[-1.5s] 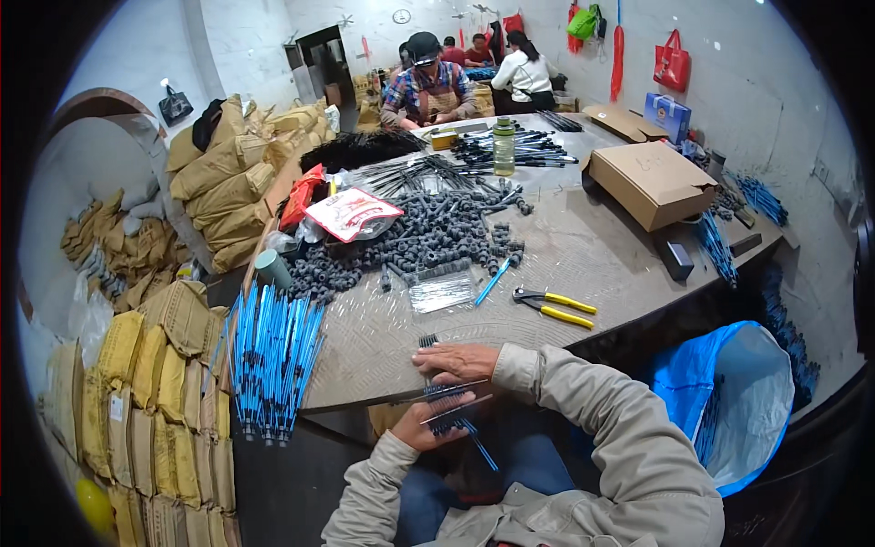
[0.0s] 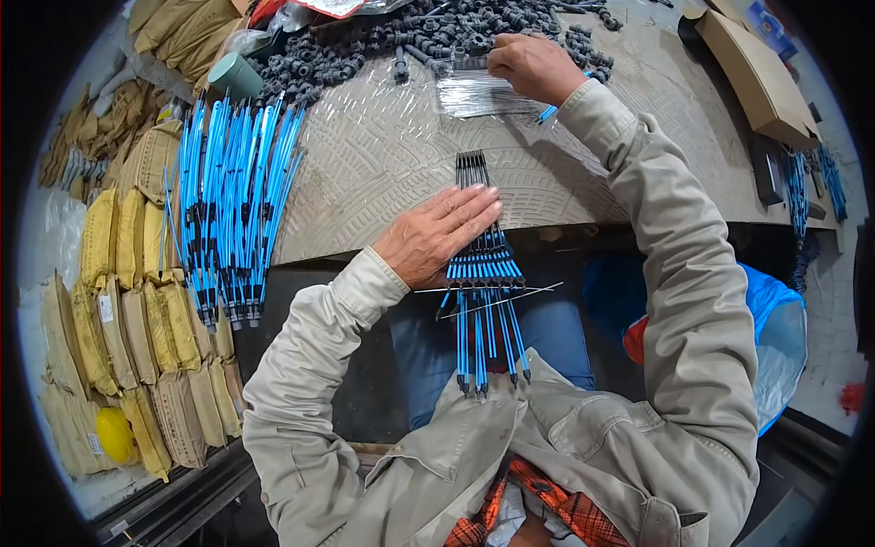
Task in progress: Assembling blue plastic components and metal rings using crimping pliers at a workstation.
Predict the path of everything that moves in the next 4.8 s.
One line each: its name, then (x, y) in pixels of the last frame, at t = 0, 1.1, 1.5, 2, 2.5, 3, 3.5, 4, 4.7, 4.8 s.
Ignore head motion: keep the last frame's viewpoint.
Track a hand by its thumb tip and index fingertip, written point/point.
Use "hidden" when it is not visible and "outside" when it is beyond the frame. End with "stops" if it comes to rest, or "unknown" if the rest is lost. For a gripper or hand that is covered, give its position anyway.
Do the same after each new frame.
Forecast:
bundle of blue umbrella ribs: (481, 267) (484, 270) (485, 269) (492, 269) (486, 292) (476, 290) (481, 308) (483, 307) (478, 289) (481, 275)
left hand: (456, 251)/(497, 207) (468, 255)/(501, 209) (461, 255)/(495, 206) (467, 269)/(503, 207) (485, 263)/(501, 197) (478, 277)/(499, 197) (478, 282)/(499, 203) (477, 261)/(501, 201) (487, 243)/(489, 195) (490, 247)/(486, 205)
right hand: (495, 64)/(502, 66) (529, 152)/(514, 150) (513, 147)/(500, 146) (535, 204)/(538, 201) (497, 287)/(486, 267) (501, 291)/(497, 281) (485, 291)/(491, 283) (489, 293)/(489, 287) (483, 239)/(483, 234) (481, 212)/(484, 206)

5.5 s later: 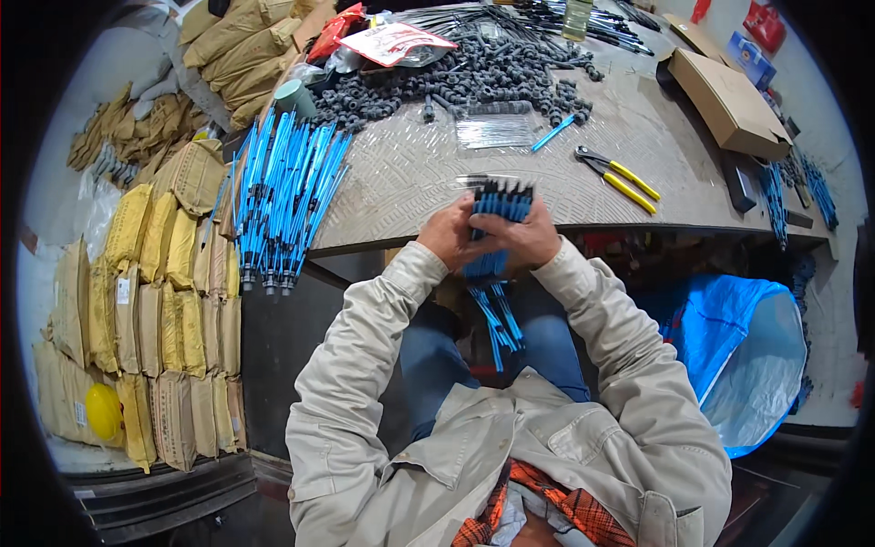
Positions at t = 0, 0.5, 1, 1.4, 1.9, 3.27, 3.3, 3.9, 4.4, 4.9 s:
bundle of blue umbrella ribs: (492, 253) (552, 316) (558, 315) (562, 323) (562, 326) (567, 334) (567, 334) (564, 340) (553, 337) (559, 330)
gray plastic notched hub: hidden hidden (481, 92) (459, 80) (516, 271) (539, 273) (539, 272) (538, 278) (528, 279) (529, 285)
left hand: (496, 248)/(496, 220) (554, 344)/(555, 341) (477, 106)/(480, 88) (465, 90)/(462, 82) (502, 272)/(510, 259) (537, 301)/(527, 259) (537, 301)/(528, 259) (542, 302)/(531, 268) (524, 295)/(519, 268) (523, 302)/(520, 272)
right hand: (477, 228)/(467, 206) (546, 287)/(534, 278) (545, 299)/(533, 291) (548, 306)/(536, 298) (543, 320)/(537, 301) (546, 318)/(545, 302) (546, 318)/(545, 302) (544, 325)/(545, 313) (539, 324)/(537, 303) (543, 317)/(547, 292)

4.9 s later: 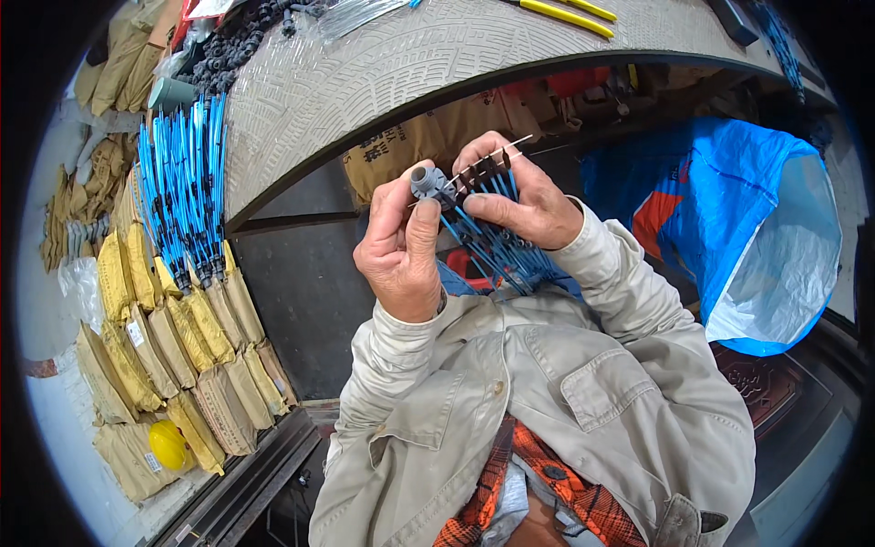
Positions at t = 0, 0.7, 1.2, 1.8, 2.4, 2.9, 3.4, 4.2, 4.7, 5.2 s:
bundle of blue umbrella ribs: (492, 232) (500, 255) (497, 261) (495, 275) (541, 274) (509, 217) (508, 228) (470, 249) (478, 255) (483, 267)
gray plastic notched hub: (429, 183) (439, 210) (428, 225) (435, 250) (480, 259) (460, 118) (455, 117) (426, 218) (433, 216) (438, 225)
left hand: (428, 208)/(416, 169) (432, 231)/(434, 189) (422, 237)/(432, 193) (426, 261)/(443, 227) (462, 257)/(481, 183) (459, 140)/(449, 117) (450, 140)/(446, 109) (433, 238)/(416, 195) (442, 237)/(425, 196) (447, 239)/(434, 198)
right hand: (465, 219)/(462, 184) (474, 237)/(465, 201) (468, 250)/(468, 223) (465, 273)/(458, 240) (503, 291)/(514, 261) (472, 149)/(474, 144) (462, 151)/(469, 143) (462, 245)/(468, 231) (466, 239)/(466, 213) (468, 254)/(458, 211)

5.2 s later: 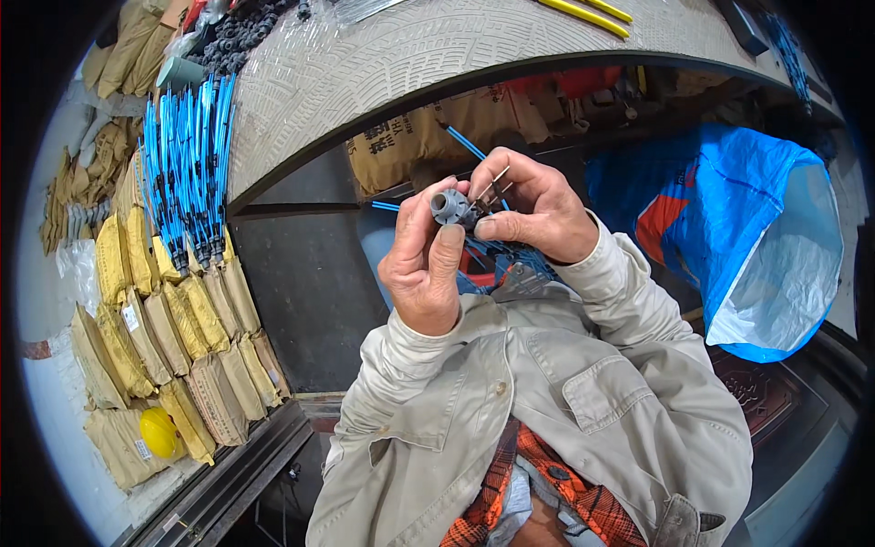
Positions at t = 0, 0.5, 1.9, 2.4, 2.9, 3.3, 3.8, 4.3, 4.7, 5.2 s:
bundle of blue umbrella ribs: (495, 253) (472, 225) (478, 238) (484, 244) (487, 252) (490, 259) (492, 243) (506, 236) (508, 242) (477, 253)
gray plastic notched hub: (451, 208) (419, 191) (438, 208) (435, 236) (426, 239) (417, 243) (412, 228) (428, 210) (420, 203) (409, 228)
left hand: (460, 223)/(447, 182) (430, 205)/(421, 173) (442, 221)/(441, 184) (455, 241)/(452, 203) unknown
right hand: (481, 239)/(472, 195) (473, 243)/(480, 198) (498, 232)/(477, 205) (490, 264)/(479, 234) (494, 268)/(475, 242) (494, 253)/(479, 242) (488, 254)/(480, 233) (507, 247)/(507, 229) (556, 332)/(544, 335) (485, 247)/(474, 228)

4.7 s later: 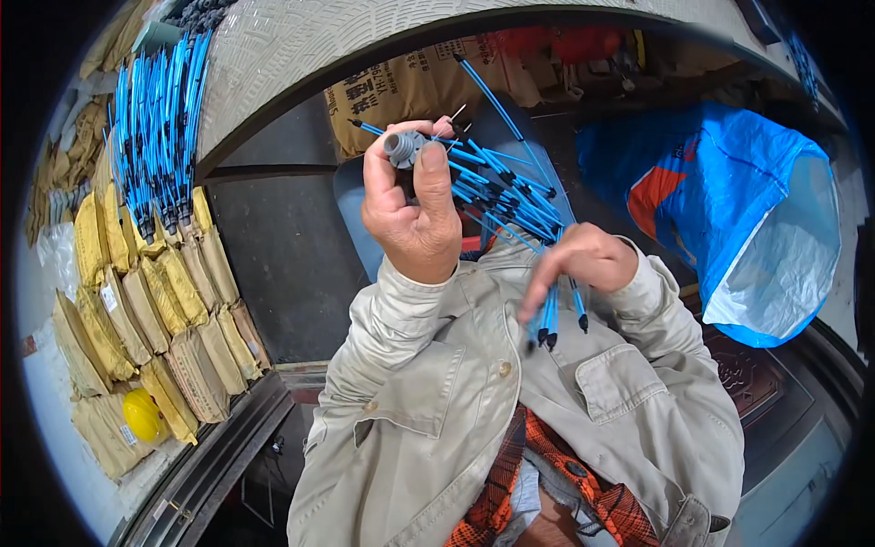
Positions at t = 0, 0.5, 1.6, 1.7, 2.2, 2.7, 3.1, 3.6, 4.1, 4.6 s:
bundle of blue umbrella ribs: (503, 194) (467, 206) (491, 209) (504, 205) (515, 188) (504, 170) (323, 268) (327, 247) (331, 274) (322, 274)
gray plastic notched hub: (403, 148) (390, 174) (436, 197) (455, 202) (469, 226) (464, 224) (263, 295) (303, 251) (316, 255) (307, 260)
yellow-handled pliers: hidden hidden hidden hidden hidden hidden outside outside (327, 194) (357, 227)
left hand: (437, 149)/(427, 132) (401, 176)/(411, 147) (457, 233)/(463, 161) (481, 230)/(474, 166) (508, 210)/(488, 191) (503, 207)/(475, 188) (300, 264)/(263, 268) (336, 238)/(296, 232) (353, 243)/(305, 230) (339, 245)/(290, 232)
right hand: (554, 299)/(539, 302) (475, 201)/(464, 178) (513, 203)/(494, 191) (521, 207)/(499, 197) (521, 226)/(513, 212) (532, 217)/(524, 206) outside outside (421, 144)/(370, 120) (412, 201)/(398, 192)

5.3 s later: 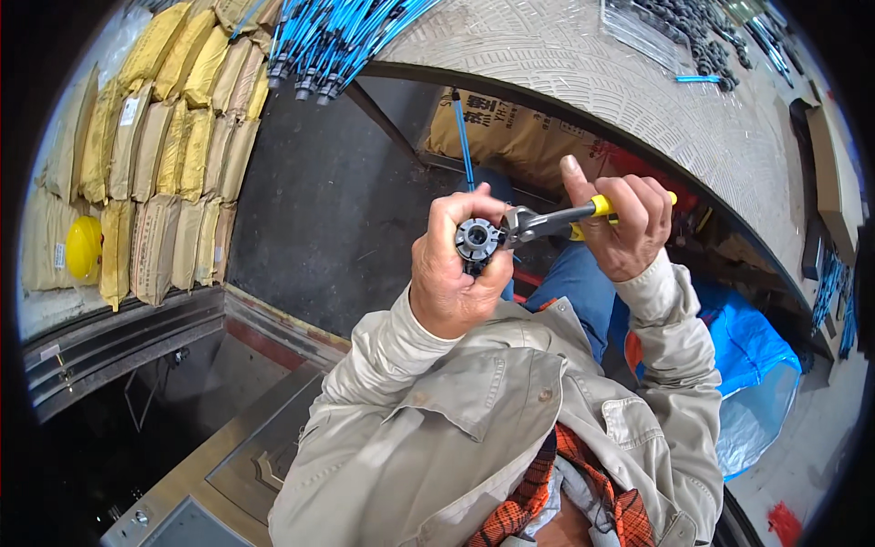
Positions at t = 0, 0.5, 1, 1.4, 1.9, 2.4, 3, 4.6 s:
bundle of blue umbrella ribs: (479, 265) (491, 221) (502, 242) (492, 259) (493, 255) (493, 278) (491, 280) (489, 263)
gray plastic notched hub: (477, 239) (486, 310) (468, 303) (469, 280) (469, 266) (486, 257) (478, 247) (436, 257)
yellow-handled pliers: (567, 219) (574, 320) (569, 332) (562, 301) (556, 272) (581, 295) (593, 224) (529, 172)
left hand: (500, 254)/(495, 205) (528, 339)/(544, 281) (502, 365)/(529, 292) (512, 349)/(529, 268) (523, 329)/(526, 249) (519, 324)/(541, 238) (483, 338)/(531, 171) (504, 269)/(486, 233)
right hand: (570, 193)/(583, 178) (624, 357)/(608, 310) (611, 360)/(572, 321) (605, 310)/(591, 271) (600, 293)/(598, 263) (618, 360)/(617, 334) (558, 289)/(555, 297) (531, 252)/(523, 232)

